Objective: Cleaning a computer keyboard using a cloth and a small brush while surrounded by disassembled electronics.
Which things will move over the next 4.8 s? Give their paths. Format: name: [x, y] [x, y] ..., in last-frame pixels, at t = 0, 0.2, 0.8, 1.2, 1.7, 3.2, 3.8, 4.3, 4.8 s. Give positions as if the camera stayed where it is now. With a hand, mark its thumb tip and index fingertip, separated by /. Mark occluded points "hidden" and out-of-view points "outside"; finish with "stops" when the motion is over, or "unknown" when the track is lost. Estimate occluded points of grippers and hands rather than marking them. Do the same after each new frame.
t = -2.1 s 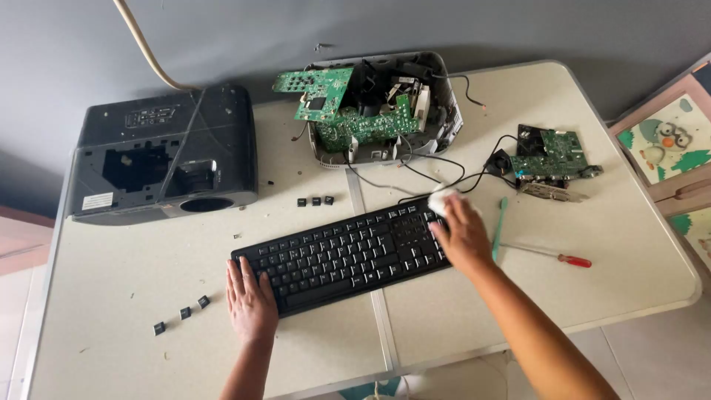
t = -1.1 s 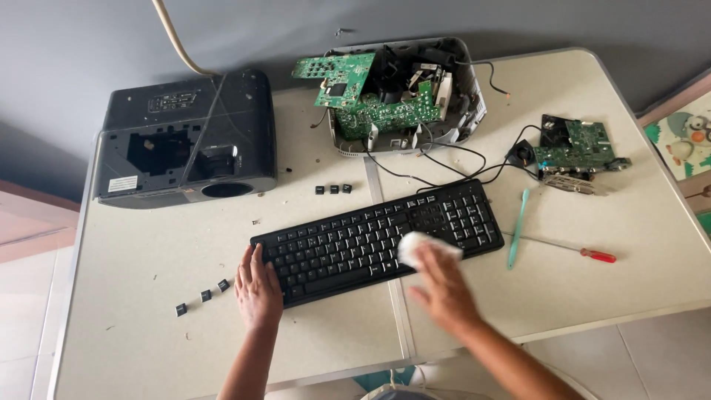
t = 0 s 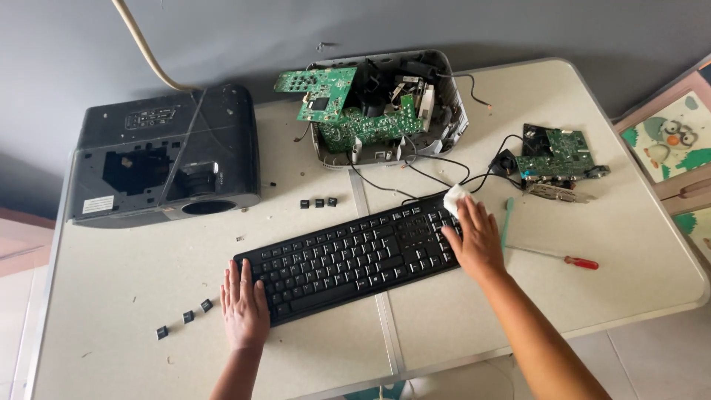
white cleaning cloth: [457, 201] [444, 206] [369, 292] [396, 279] [356, 289] [310, 270] stops
mint green toothbrush: [507, 226] [507, 226] [507, 226] [507, 226] [507, 226] [459, 237] [454, 238] [453, 233] [450, 228]
left hand: [259, 284]/[243, 263] [260, 282]/[247, 261] [355, 298]/[341, 276] [376, 306]/[361, 293] [357, 297]/[357, 295] [307, 274]/[294, 258] stops
right hand: [446, 224]/[461, 197] [436, 228]/[446, 205] [388, 298]/[382, 296] [415, 281]/[417, 270] [378, 345]/[371, 317] [480, 247]/[471, 234] [476, 235]/[467, 234] [475, 233]/[466, 234] [472, 233]/[464, 229]

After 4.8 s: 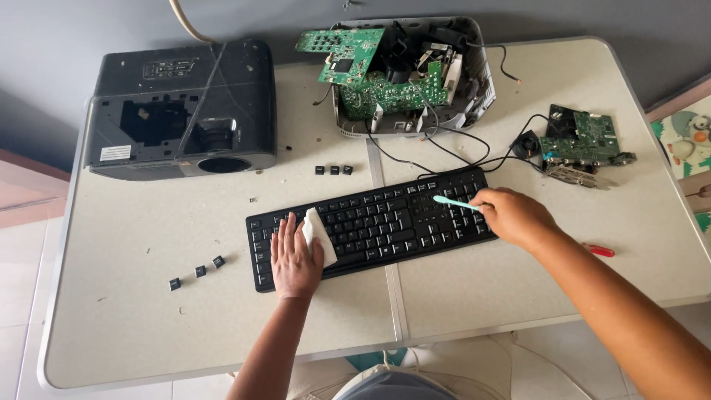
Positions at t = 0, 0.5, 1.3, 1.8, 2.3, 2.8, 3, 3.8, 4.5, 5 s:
white cleaning cloth: [320, 236] [319, 236] [319, 235] [318, 234] [318, 234] [348, 245] [401, 248] [428, 191] [471, 207] [446, 214]
mint green toothbrush: [462, 204] [458, 200] [448, 207] [453, 206] [439, 213] [459, 274] stops
left hand: [316, 240]/[303, 224] [316, 240]/[304, 224] [316, 240]/[303, 222] [315, 239]/[303, 222] [315, 238]/[301, 221] [346, 246]/[332, 226] [382, 250]/[372, 233] [347, 242]/[331, 212] [347, 247]/[333, 216] [349, 248]/[334, 216]
right hand: [484, 210]/[476, 206] [478, 215]/[474, 207] [464, 224]/[459, 215] [462, 228]/[457, 218] [445, 235]/[441, 222] [419, 278]/[427, 243] [422, 251]/[414, 235] [409, 213]/[427, 177] [458, 235]/[473, 202] [430, 244]/[445, 210]

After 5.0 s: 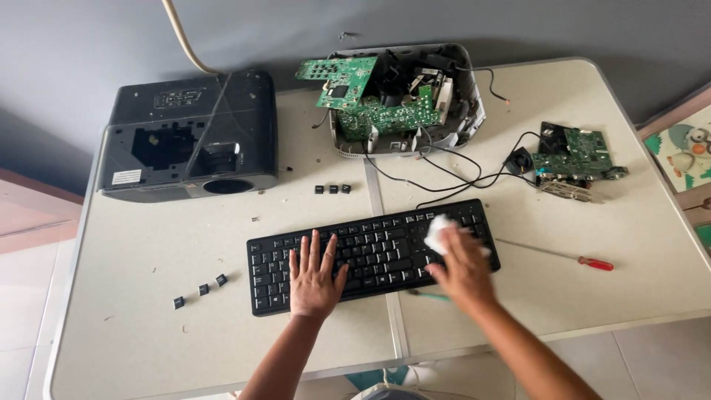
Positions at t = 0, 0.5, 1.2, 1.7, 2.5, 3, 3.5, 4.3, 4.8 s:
white cleaning cloth: [443, 233] [355, 223] [306, 243] [330, 248] [268, 286] [317, 279] [322, 276] [260, 330] [260, 326]
left hand: [348, 267]/[334, 236] [346, 268]/[333, 240] [341, 257]/[320, 226] [358, 272]/[351, 237] [310, 299]/[281, 268] [323, 290]/[326, 265] [313, 282]/[300, 279] [247, 331]/[242, 302] [249, 326]/[244, 295]
right hand: [428, 263]/[442, 229] [337, 247]/[343, 215] [460, 256]/[475, 229] [458, 255]/[471, 229] [464, 254]/[476, 230] [439, 307]/[434, 291] [386, 302]/[380, 288] [311, 298]/[289, 287] [295, 309]/[266, 301]

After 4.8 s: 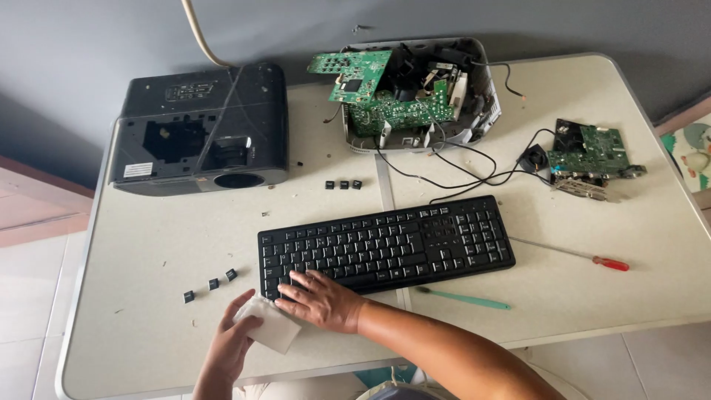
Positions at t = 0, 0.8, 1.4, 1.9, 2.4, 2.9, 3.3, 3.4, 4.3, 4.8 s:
white cleaning cloth: [270, 323] [260, 312] [246, 311] [434, 260] [487, 194] [485, 209] [459, 249] [480, 243] [375, 240] [457, 239]
left hand: [258, 323]/[254, 293] [264, 313]/[241, 290] [242, 313]/[218, 293] [437, 278]/[429, 248] [373, 254]/[359, 222] [374, 257]/[361, 224] [375, 258]/[360, 225] [374, 258]/[360, 225] [355, 252]/[355, 232] [347, 253]/[348, 231]
right hand: [305, 306]/[276, 298] [307, 302]/[285, 297] [371, 309]/[358, 295] [450, 278]/[450, 251] [473, 213]/[490, 188] [469, 224]/[493, 203] [445, 280]/[460, 245] [467, 267]/[482, 239] [377, 282]/[367, 261] [441, 265]/[458, 238]

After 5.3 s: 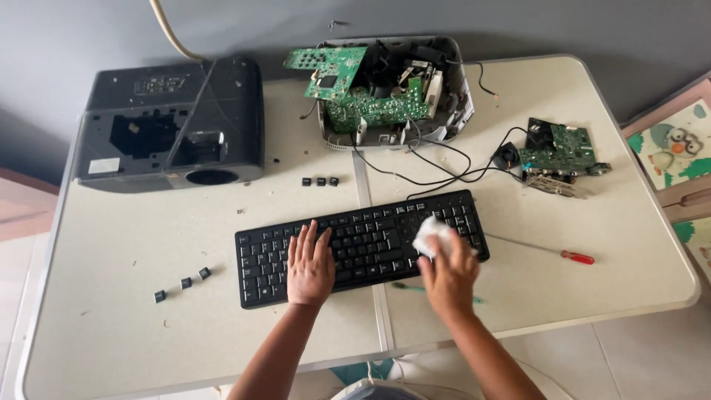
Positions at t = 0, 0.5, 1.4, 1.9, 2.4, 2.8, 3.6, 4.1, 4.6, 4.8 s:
white cleaning cloth: [432, 236] [428, 217] [352, 256] [352, 258] [352, 258] [348, 260] [359, 265] stops
mint green toothbrush: [419, 289] [419, 289] [419, 289] [419, 289] [419, 289] [419, 289] [466, 231] [442, 229] [439, 232] [448, 222]
left hand: [329, 251]/[329, 230] [329, 249]/[330, 228] [343, 251]/[334, 227] [337, 250]/[332, 226] [337, 250]/[332, 226] [332, 245]/[331, 220] [368, 256]/[359, 226] stops
right hand: [421, 256]/[431, 236] [419, 234]/[426, 214] [363, 282]/[365, 281] unknown

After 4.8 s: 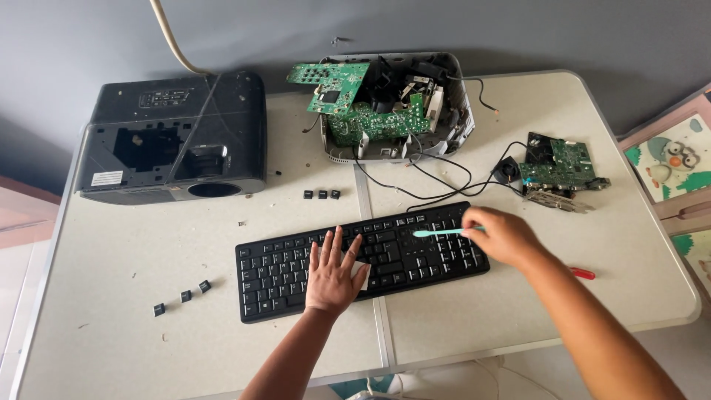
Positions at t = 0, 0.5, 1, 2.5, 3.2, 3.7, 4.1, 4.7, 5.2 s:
mint green toothbrush: [448, 231] [447, 231] [452, 230] [426, 241] [433, 245] [436, 241] [433, 240] stops
right hand: [467, 236]/[465, 226] [468, 237]/[469, 234] [473, 236]/[476, 233] [445, 255]/[447, 254] [451, 266]/[450, 260] [451, 271]/[444, 252] [447, 264]/[439, 248] stops

